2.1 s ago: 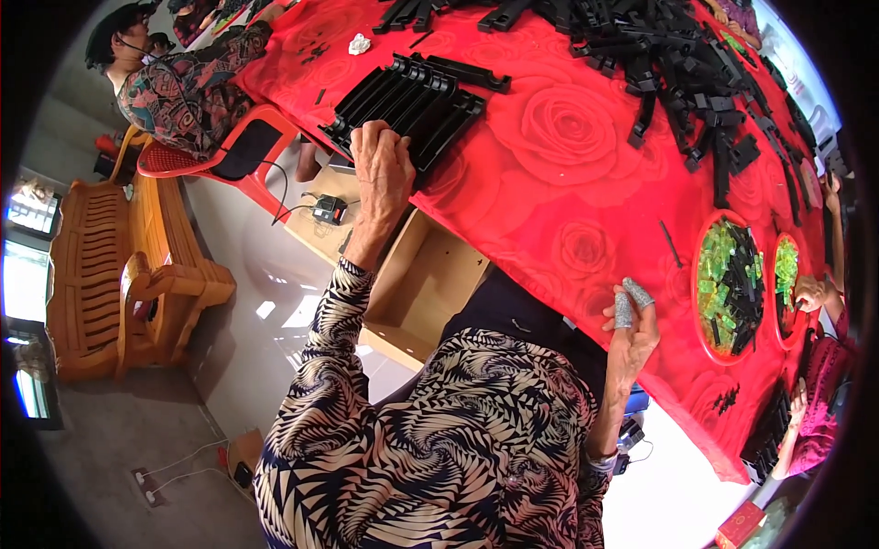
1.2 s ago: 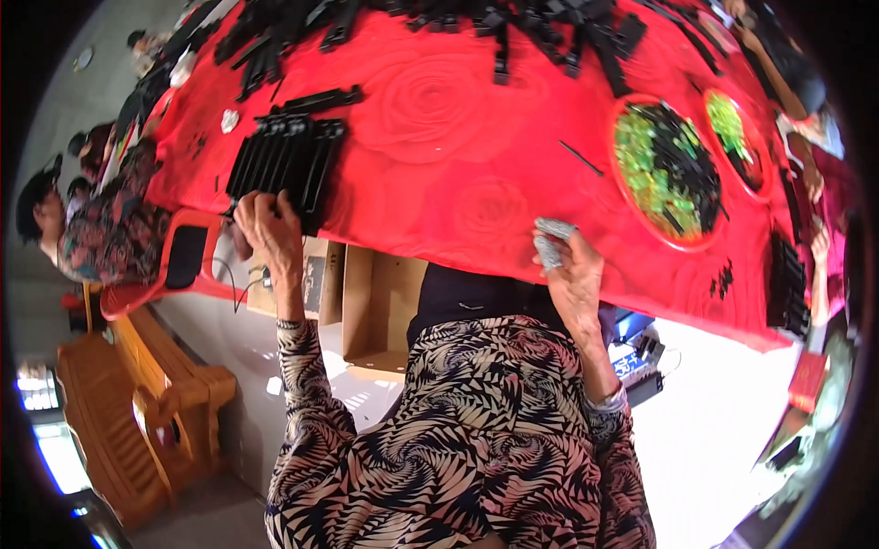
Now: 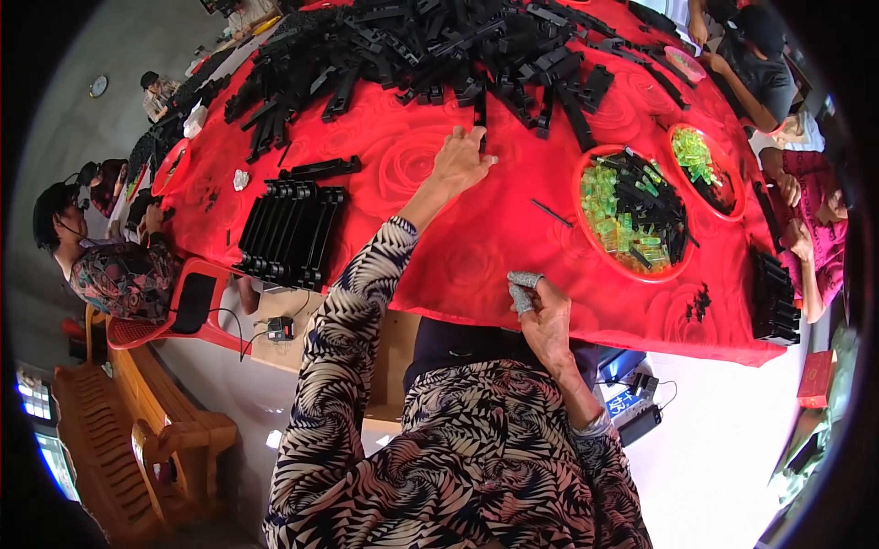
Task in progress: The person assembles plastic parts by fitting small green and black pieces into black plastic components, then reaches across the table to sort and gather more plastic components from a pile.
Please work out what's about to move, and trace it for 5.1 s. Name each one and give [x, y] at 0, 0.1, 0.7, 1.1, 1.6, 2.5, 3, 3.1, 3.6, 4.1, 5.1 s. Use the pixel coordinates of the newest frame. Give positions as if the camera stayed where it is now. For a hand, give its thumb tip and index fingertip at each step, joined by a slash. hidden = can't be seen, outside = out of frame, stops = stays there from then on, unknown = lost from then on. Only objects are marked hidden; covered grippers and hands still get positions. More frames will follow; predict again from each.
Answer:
long black plastic housing: [481, 118] [481, 118] [481, 229] [481, 265] [499, 272] [522, 275] [522, 275] [522, 275] [520, 279] [497, 305] [500, 307]
small green plastic piece: hidden hidden hidden hidden hidden hidden hidden hidden hidden [634, 249] [503, 321]
left hand: [491, 157]/[480, 132] [491, 157]/[482, 135] [452, 282]/[449, 272] [435, 306]/[430, 284] [441, 251]/[449, 232] [456, 293]/[459, 281] [485, 344]/[492, 346] [487, 338]/[494, 342] [505, 321]/[518, 327] [485, 358]/[494, 333] [479, 325]/[496, 324]
right hand: [518, 294]/[514, 278] [518, 293]/[515, 277] [521, 294]/[516, 277] [530, 303]/[530, 286] [552, 297]/[559, 274] [648, 279]/[657, 271] [626, 245]/[631, 241] [628, 242]/[633, 237] [632, 243]/[630, 232] [637, 252]/[640, 241] [524, 324]/[521, 303]

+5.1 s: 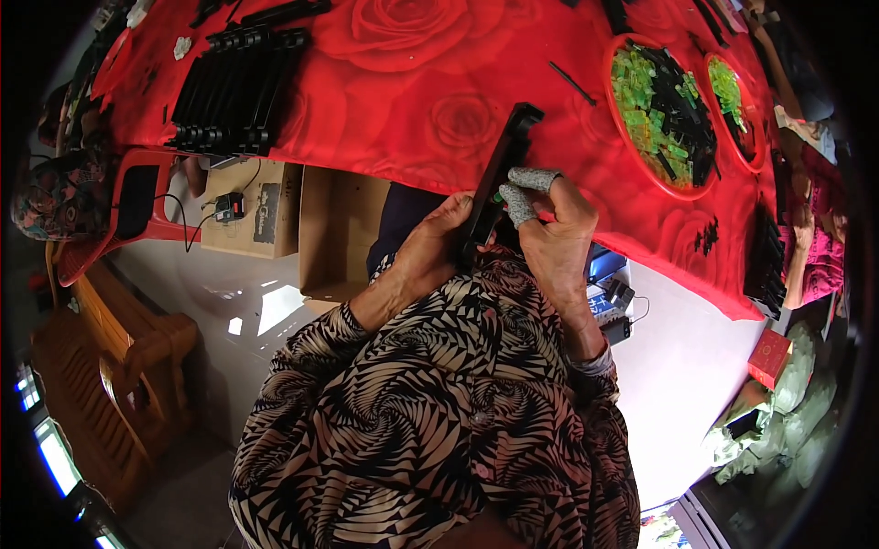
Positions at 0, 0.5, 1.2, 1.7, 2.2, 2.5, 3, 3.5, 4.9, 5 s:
long black plastic housing: [497, 181] [499, 180] [498, 185] [503, 186] [501, 238] [488, 254] [467, 272] [472, 269] [484, 180] [483, 155]
left hand: [466, 200]/[486, 201] [469, 205]/[488, 199] [474, 204]/[489, 202] [478, 205]/[493, 203] [480, 225]/[488, 229] [471, 233]/[478, 246] [473, 249]/[471, 271] [464, 248]/[465, 269] [442, 205]/[453, 185] [450, 188]/[459, 172]
right hand: [524, 207]/[525, 180] [528, 211]/[526, 186] [524, 217]/[515, 194] [524, 215]/[528, 195] [549, 244]/[544, 215] [543, 267]/[539, 247] [518, 287]/[514, 268] [520, 289]/[505, 264] [662, 198]/[673, 189] [670, 195]/[679, 187]

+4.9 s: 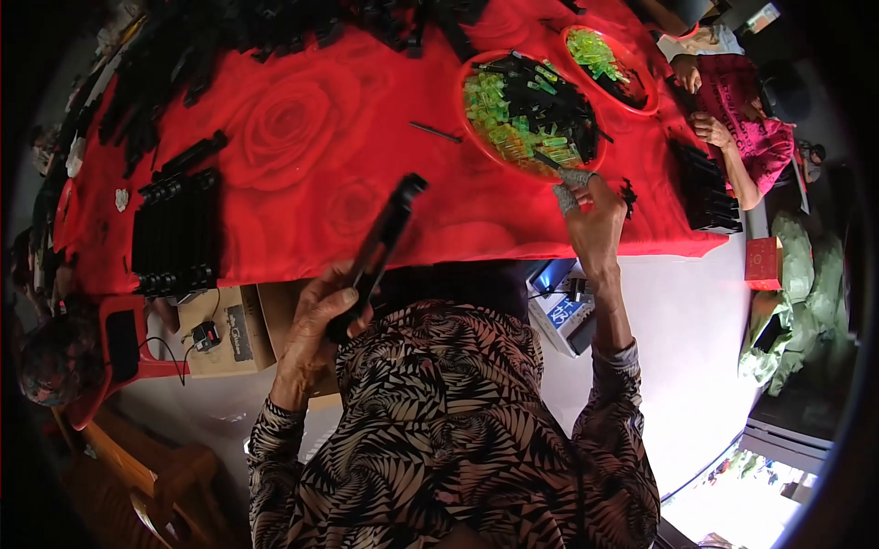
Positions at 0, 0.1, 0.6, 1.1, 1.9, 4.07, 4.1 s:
long black plastic housing: [375, 255] [366, 236] [379, 206] [393, 203] [385, 204] [390, 236] [388, 238]
small flat black plastic strip: hidden hidden hidden hidden [410, 235] [447, 231] [447, 232]
left hand: [350, 288]/[361, 266] [351, 273]/[361, 254] [379, 225]/[374, 222] [403, 239]/[384, 227] [403, 261]/[398, 243] [379, 289]/[393, 285] [372, 292]/[389, 288]
right hand: [555, 192]/[562, 179] [565, 184]/[570, 173] [563, 167]/[559, 156] [567, 162]/[565, 153] [422, 252]/[418, 218] [468, 227]/[464, 177] [467, 227]/[463, 176]

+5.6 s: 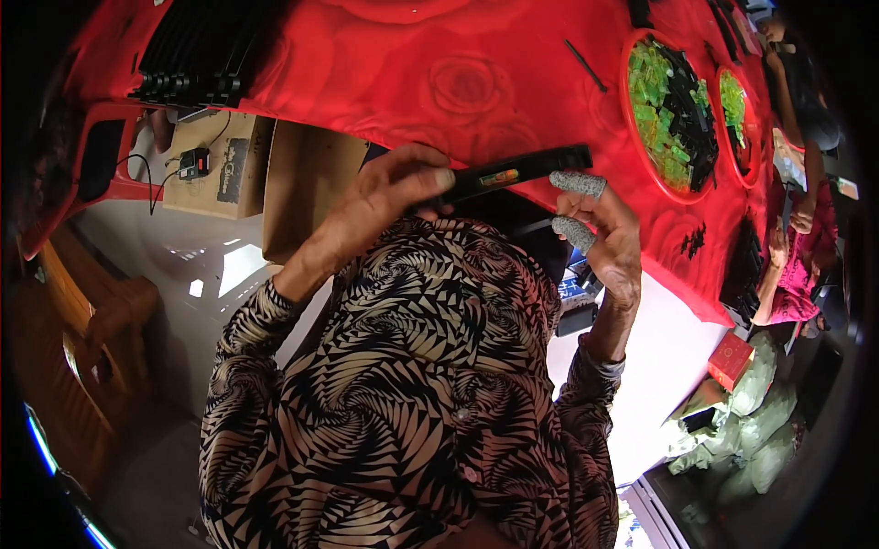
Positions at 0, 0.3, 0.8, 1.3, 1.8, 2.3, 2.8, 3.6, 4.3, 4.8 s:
long black plastic housing: [499, 177] [497, 173] [511, 155] [519, 159] [511, 188] [503, 195] [499, 196] [497, 194] [511, 189] [511, 186]
small flat black plastic strip: [534, 226] [532, 227] [531, 229] [563, 186] [516, 196] [508, 207] [504, 207] [499, 207] [501, 205] hidden
left hand: [451, 176]/[447, 170] [440, 196]/[436, 156] [445, 171]/[447, 124] [456, 175]/[467, 123] [458, 233]/[456, 188] [483, 233]/[477, 208] [477, 229]/[476, 203] [477, 228]/[477, 199] [482, 215]/[474, 201] [483, 215]/[482, 199]
right hand: [554, 228]/[559, 180] [552, 228]/[557, 182] [548, 231]/[556, 184] [587, 195]/[605, 156] [547, 193]/[567, 149] [539, 201]/[544, 150] [536, 200]/[535, 148] [538, 207]/[538, 140] [529, 210]/[539, 153] [518, 219]/[527, 161]

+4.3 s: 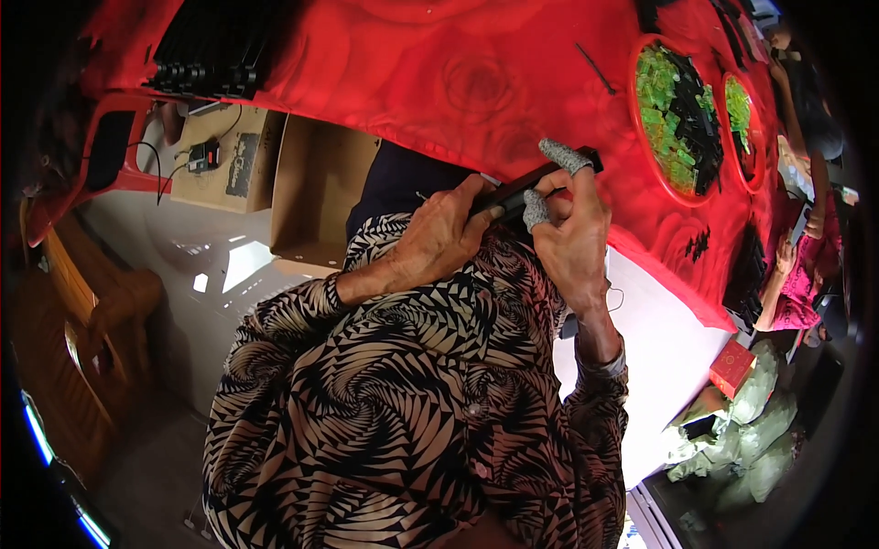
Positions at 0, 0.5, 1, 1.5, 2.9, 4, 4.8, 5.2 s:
long black plastic housing: [522, 188] [522, 185] [517, 185] [520, 185] [557, 155] [559, 148] [575, 152] [562, 132]
left hand: [494, 213]/[485, 199] [494, 213]/[493, 198] [497, 204]/[489, 203] [498, 203]/[495, 194] [543, 176]/[536, 171] [526, 176]/[524, 171] [531, 184]/[526, 144] [526, 170]/[517, 142]
right hand: [539, 209]/[550, 153] [528, 217]/[538, 161] [521, 218]/[531, 169] [535, 210]/[545, 170] [589, 143]/[588, 118] [582, 151]/[564, 130] [566, 179]/[574, 136] [557, 151]/[566, 114]

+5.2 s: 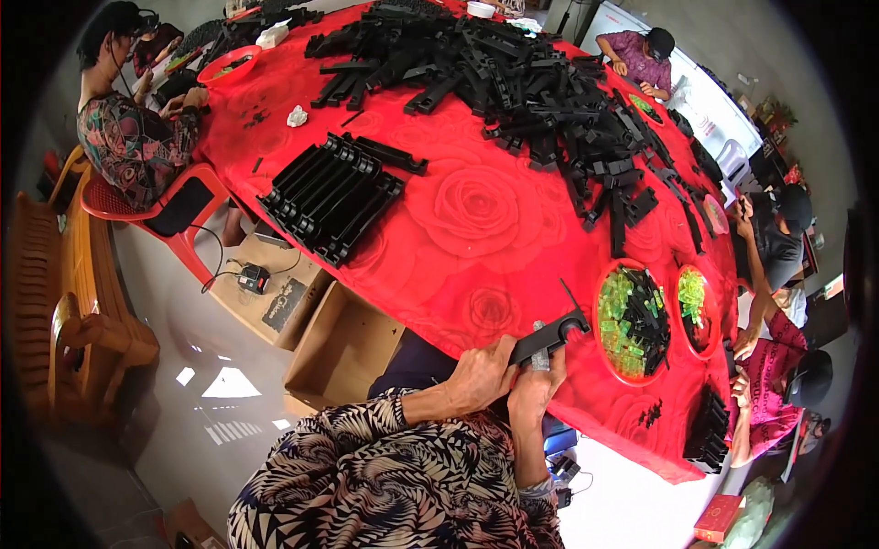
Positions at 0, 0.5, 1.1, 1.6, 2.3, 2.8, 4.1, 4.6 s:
long black plastic housing: [540, 340] [535, 319] [535, 329] [536, 344] [493, 374] [509, 340] [494, 357] [491, 367]
left hand: [512, 367]/[509, 347] [512, 339]/[502, 338] [506, 354]/[502, 344] [509, 357]/[504, 344] [485, 375]/[488, 345] [482, 305]/[494, 290] [496, 347]/[494, 316] [500, 352]/[493, 322]
right hand: [535, 354]/[545, 328] [534, 341]/[546, 321] [523, 347]/[530, 330] [536, 352]/[547, 339] [512, 389]/[506, 366] [534, 370]/[537, 345] [490, 366]/[484, 365] [488, 378]/[477, 375]

